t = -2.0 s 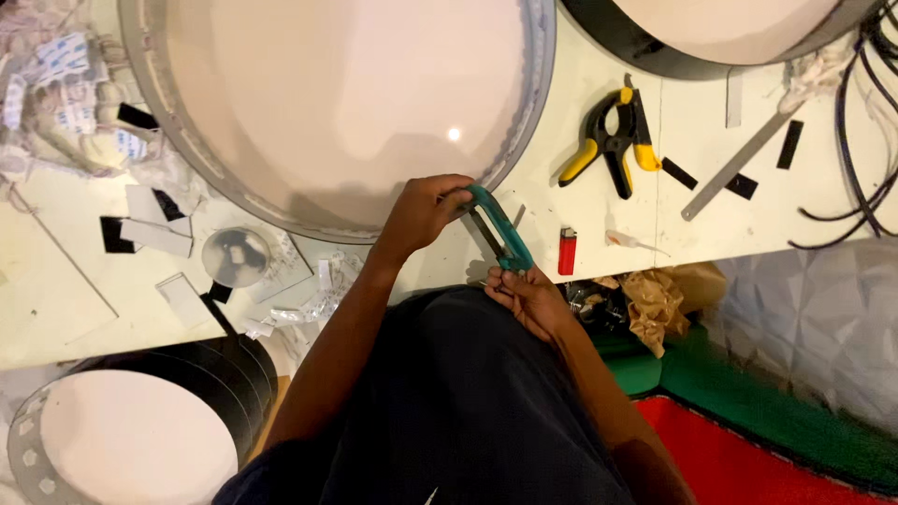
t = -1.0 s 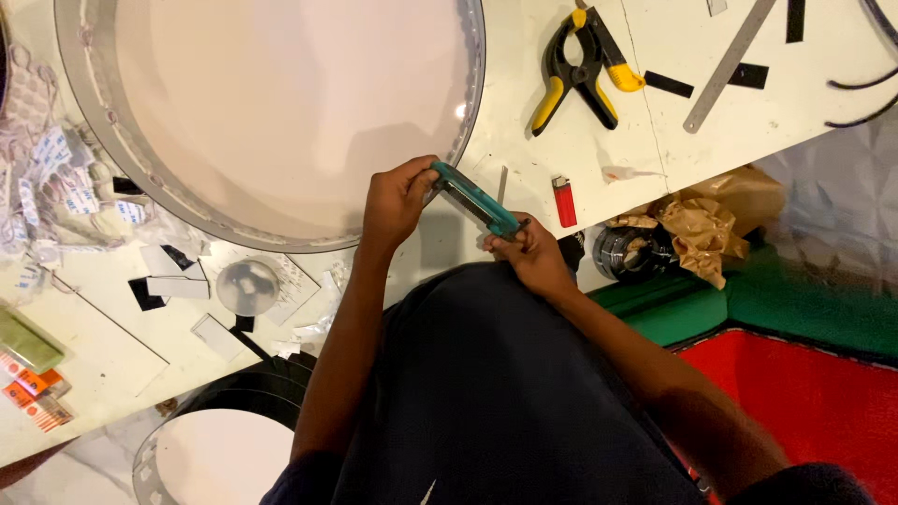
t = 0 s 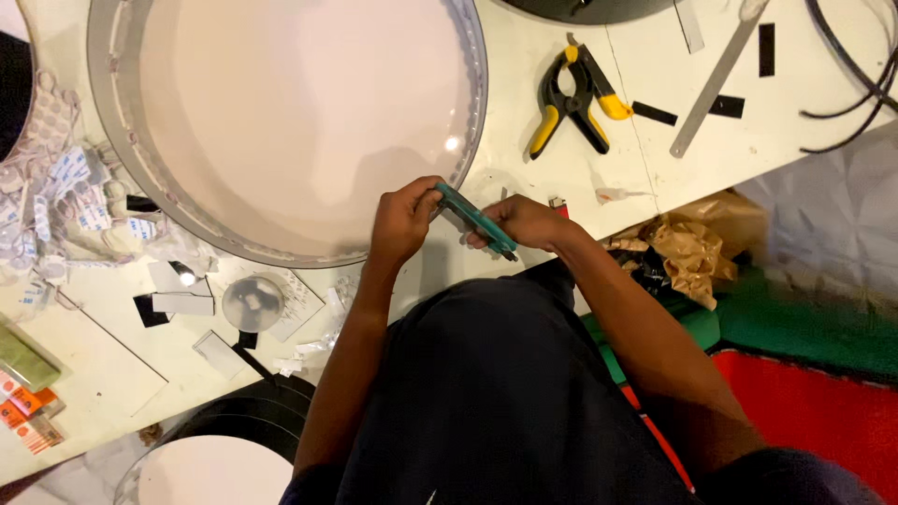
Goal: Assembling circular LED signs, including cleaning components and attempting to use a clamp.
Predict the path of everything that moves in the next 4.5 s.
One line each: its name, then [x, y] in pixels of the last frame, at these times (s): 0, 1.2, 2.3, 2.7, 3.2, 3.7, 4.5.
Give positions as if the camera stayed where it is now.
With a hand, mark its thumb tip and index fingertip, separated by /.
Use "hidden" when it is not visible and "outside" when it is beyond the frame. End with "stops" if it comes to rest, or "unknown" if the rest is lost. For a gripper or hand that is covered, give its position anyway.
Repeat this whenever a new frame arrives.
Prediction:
right hand: [477, 236]/[469, 232] [474, 240]/[491, 226] [478, 234]/[488, 230] [478, 237]/[488, 224] [501, 223]/[493, 226] [467, 231]/[471, 237] [473, 241]/[488, 228]

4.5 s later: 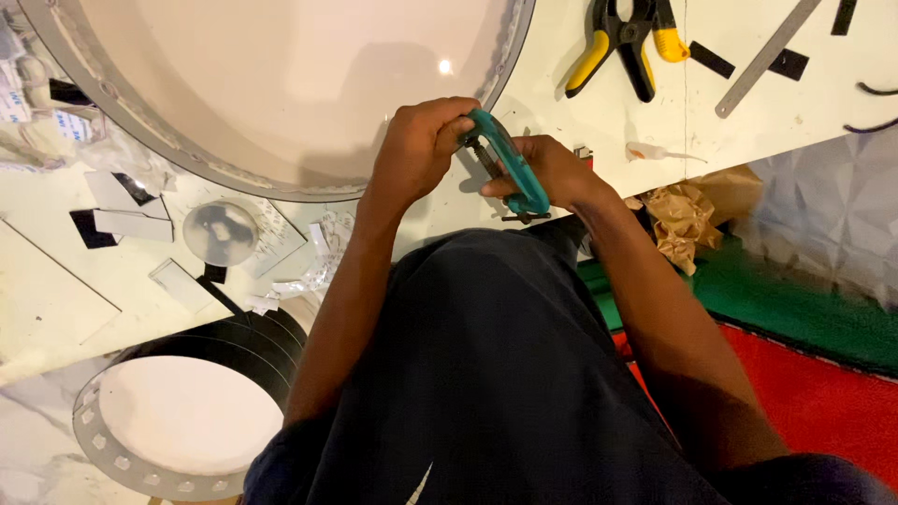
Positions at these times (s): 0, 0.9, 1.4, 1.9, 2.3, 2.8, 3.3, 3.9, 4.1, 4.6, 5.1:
teal C-clamp: [509, 161] [418, 277] [403, 287] [397, 281] [396, 274] [393, 265] stops
small white glue bottle: [647, 151] [647, 151] [658, 166] [634, 183] [482, 260] [473, 240] [471, 231] [472, 224] [472, 226] [473, 220] [477, 215]
left hand: [470, 118]/[484, 109] [346, 202]/[380, 226] [365, 211]/[378, 242] [357, 207]/[372, 229] [344, 200]/[376, 208] [342, 193]/[365, 209] stops
right hand: [486, 192]/[505, 180] [557, 194]/[554, 189] [631, 147]/[669, 138] [608, 176]/[604, 172] [475, 258]/[472, 277] [464, 236]/[467, 270] [464, 228]/[469, 265] [465, 219]/[469, 260] [463, 220]/[468, 260] [469, 213]/[461, 259] [471, 209]/[463, 263]

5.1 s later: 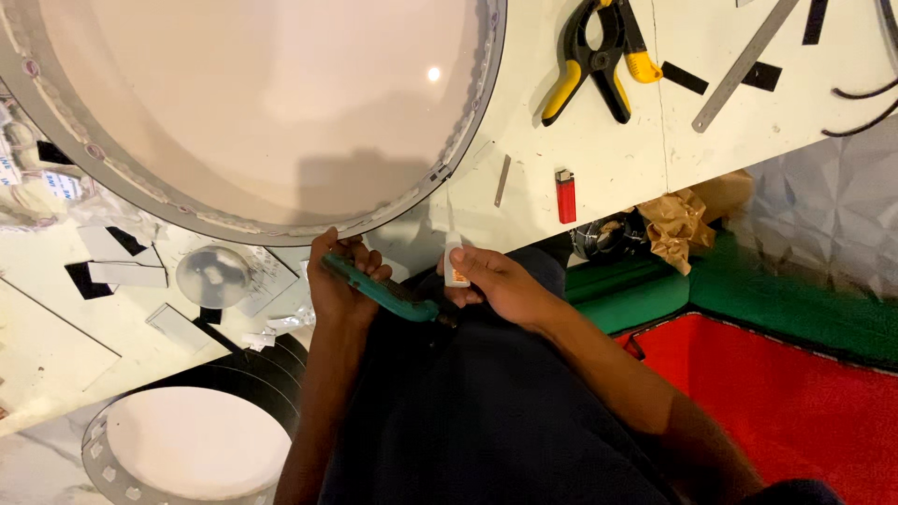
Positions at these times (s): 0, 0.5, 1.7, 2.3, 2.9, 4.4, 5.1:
teal C-clamp: [380, 292] [380, 293] [387, 294] [411, 281] [507, 213] [484, 199] [486, 205]
small white glue bottle: [455, 260] [456, 261] [637, 160] stops
left hand: [334, 230]/[353, 241] [336, 230]/[355, 240] [329, 234]/[348, 259] [320, 206]/[368, 241] [464, 170]/[490, 161] [444, 163]/[462, 158] [449, 166]/[466, 163]
right hand: [453, 246]/[448, 297] [454, 245]/[449, 299] [624, 161]/[636, 153] [486, 242]/[468, 250] [477, 220]/[477, 223] [473, 218]/[485, 208] [506, 268]/[513, 217]

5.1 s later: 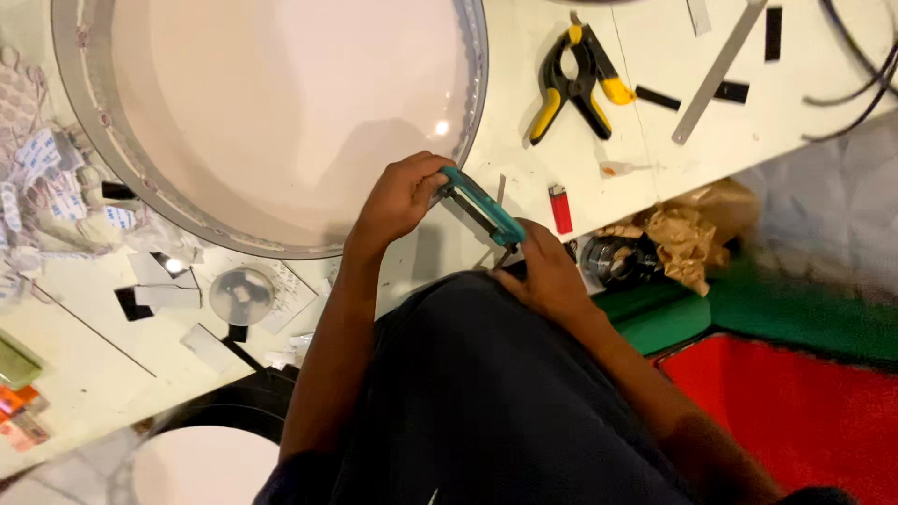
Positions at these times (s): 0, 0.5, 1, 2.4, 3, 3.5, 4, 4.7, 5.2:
left hand: [445, 171]/[460, 169] [446, 167]/[460, 168] [487, 151]/[466, 174] [483, 160]/[474, 161] [491, 164]/[444, 172] [471, 165]/[437, 162] [479, 166]/[444, 166] [361, 332]/[380, 417] [403, 380]/[378, 446]
right hand: [506, 268]/[508, 219] [525, 233]/[506, 226] [536, 235]/[523, 246] [530, 213]/[512, 237] [529, 213]/[507, 239] [532, 216]/[504, 247] [525, 212]/[504, 245] [616, 203]/[606, 220] [645, 194]/[629, 212]

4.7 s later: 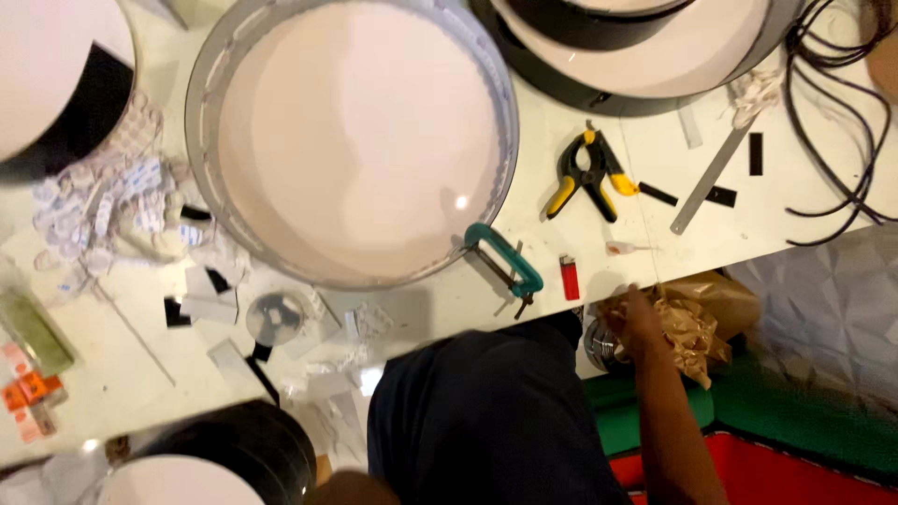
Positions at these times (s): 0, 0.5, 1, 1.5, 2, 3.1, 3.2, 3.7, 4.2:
left hand: [423, 323]/[427, 392] [446, 369]/[420, 420] [454, 269]/[450, 259] [452, 257]/[451, 260] [431, 271]/[428, 264] [348, 263]/[337, 268] [355, 277]/[351, 278] [360, 277]/[328, 272] [357, 277]/[324, 263]
right hand: [619, 281]/[610, 297] [645, 277]/[631, 293] [637, 274]/[634, 295] [643, 279]/[637, 303] [637, 271]/[620, 300] [568, 261]/[565, 290] [545, 215]/[546, 229] [496, 186]/[505, 178] [507, 188]/[510, 177]

